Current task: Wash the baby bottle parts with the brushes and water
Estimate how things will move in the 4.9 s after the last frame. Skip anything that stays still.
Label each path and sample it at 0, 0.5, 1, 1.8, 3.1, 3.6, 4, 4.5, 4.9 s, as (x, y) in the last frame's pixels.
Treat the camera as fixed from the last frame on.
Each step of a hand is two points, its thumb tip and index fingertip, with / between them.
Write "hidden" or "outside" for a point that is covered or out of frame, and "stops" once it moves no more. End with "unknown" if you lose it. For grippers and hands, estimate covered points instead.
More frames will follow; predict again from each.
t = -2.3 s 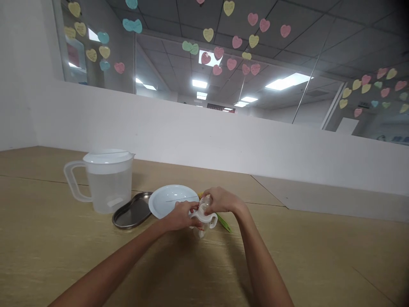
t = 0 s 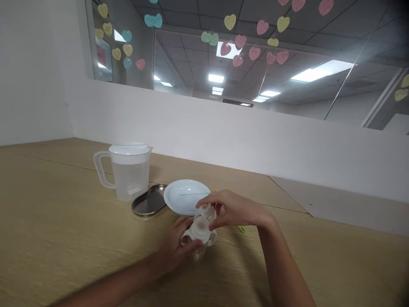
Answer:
clear bottle cap: (205, 213) (201, 193) (194, 204) (188, 200) stops
left hand: (201, 241)/(203, 224) (202, 241)/(202, 220) (202, 242)/(202, 222) (204, 249)/(203, 222) (205, 246)/(204, 221) (204, 245)/(205, 220) (205, 248)/(206, 222) (206, 250)/(206, 221) (205, 246)/(204, 222)
right hand: (209, 231)/(197, 212) (198, 199)/(199, 190) (191, 207)/(190, 203) (193, 229)/(200, 221) unknown

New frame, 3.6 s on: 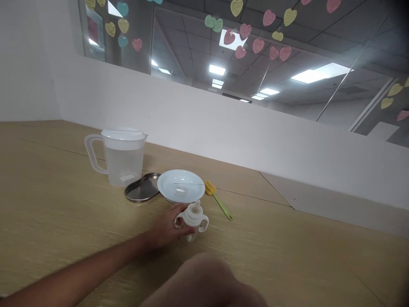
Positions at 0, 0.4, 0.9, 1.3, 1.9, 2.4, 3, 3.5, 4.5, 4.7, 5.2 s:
white bottle collar ring: (194, 213) (194, 216) (193, 215) (195, 210) (209, 183) (221, 159) (231, 159) (228, 159) (193, 163) (192, 164) (188, 168)
clear silicone nipple: (197, 205) (196, 207) (196, 208) (198, 200) (214, 175) (229, 155) (240, 156) (236, 155) (204, 161) (202, 163) (196, 168)
clear bottle straw: hidden hidden hidden hidden (198, 201) (201, 169) (180, 172) (176, 179) hidden hidden hidden
left hand: (194, 229)/(196, 207) (194, 230)/(197, 208) (195, 233)/(197, 208) (194, 230)/(195, 209) (203, 190)/(208, 188) (206, 168)/(208, 168) (179, 173)/(177, 177) (173, 180)/(172, 180) (201, 170)/(203, 157) (198, 172)/(202, 162) (193, 179)/(202, 165)

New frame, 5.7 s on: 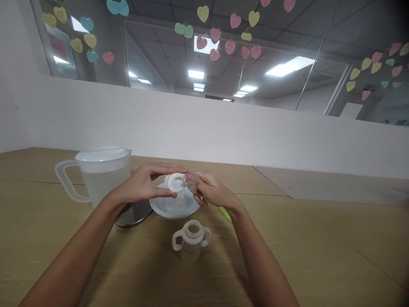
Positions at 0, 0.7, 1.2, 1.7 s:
white bottle collar ring: (175, 182) (170, 196) (165, 198) (165, 197)
clear silicone nipple: (190, 182) (191, 196) (189, 201) (187, 203)
left hand: (179, 195)/(187, 172) (171, 202)/(174, 194) (165, 201)/(165, 195) (163, 200)/(168, 197)
right hand: (188, 176)/(195, 191) (192, 202)/(193, 197) (193, 202)/(192, 199) (187, 207)/(190, 202)

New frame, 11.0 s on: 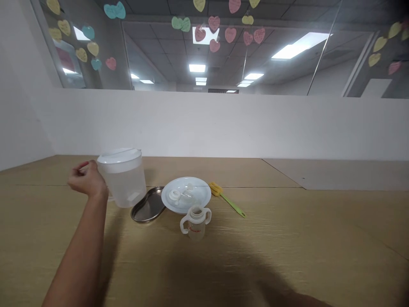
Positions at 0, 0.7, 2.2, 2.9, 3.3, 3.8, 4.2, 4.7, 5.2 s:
left hand: (95, 163)/(89, 166) (167, 156)/(170, 155) (170, 195)/(183, 188) (174, 197)/(186, 187) (177, 198)/(188, 186) (175, 197)/(186, 185) (171, 196)/(182, 185) (171, 198)/(182, 186) (174, 201)/(186, 189)

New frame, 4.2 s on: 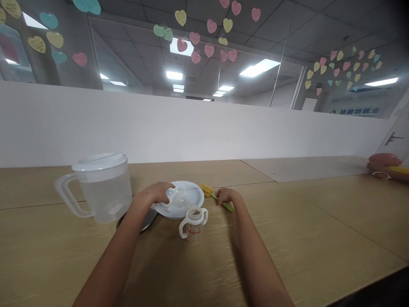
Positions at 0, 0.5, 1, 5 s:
left hand: (166, 201)/(175, 188) (166, 203)/(176, 190) (170, 205)/(180, 192) (171, 194)/(171, 179)

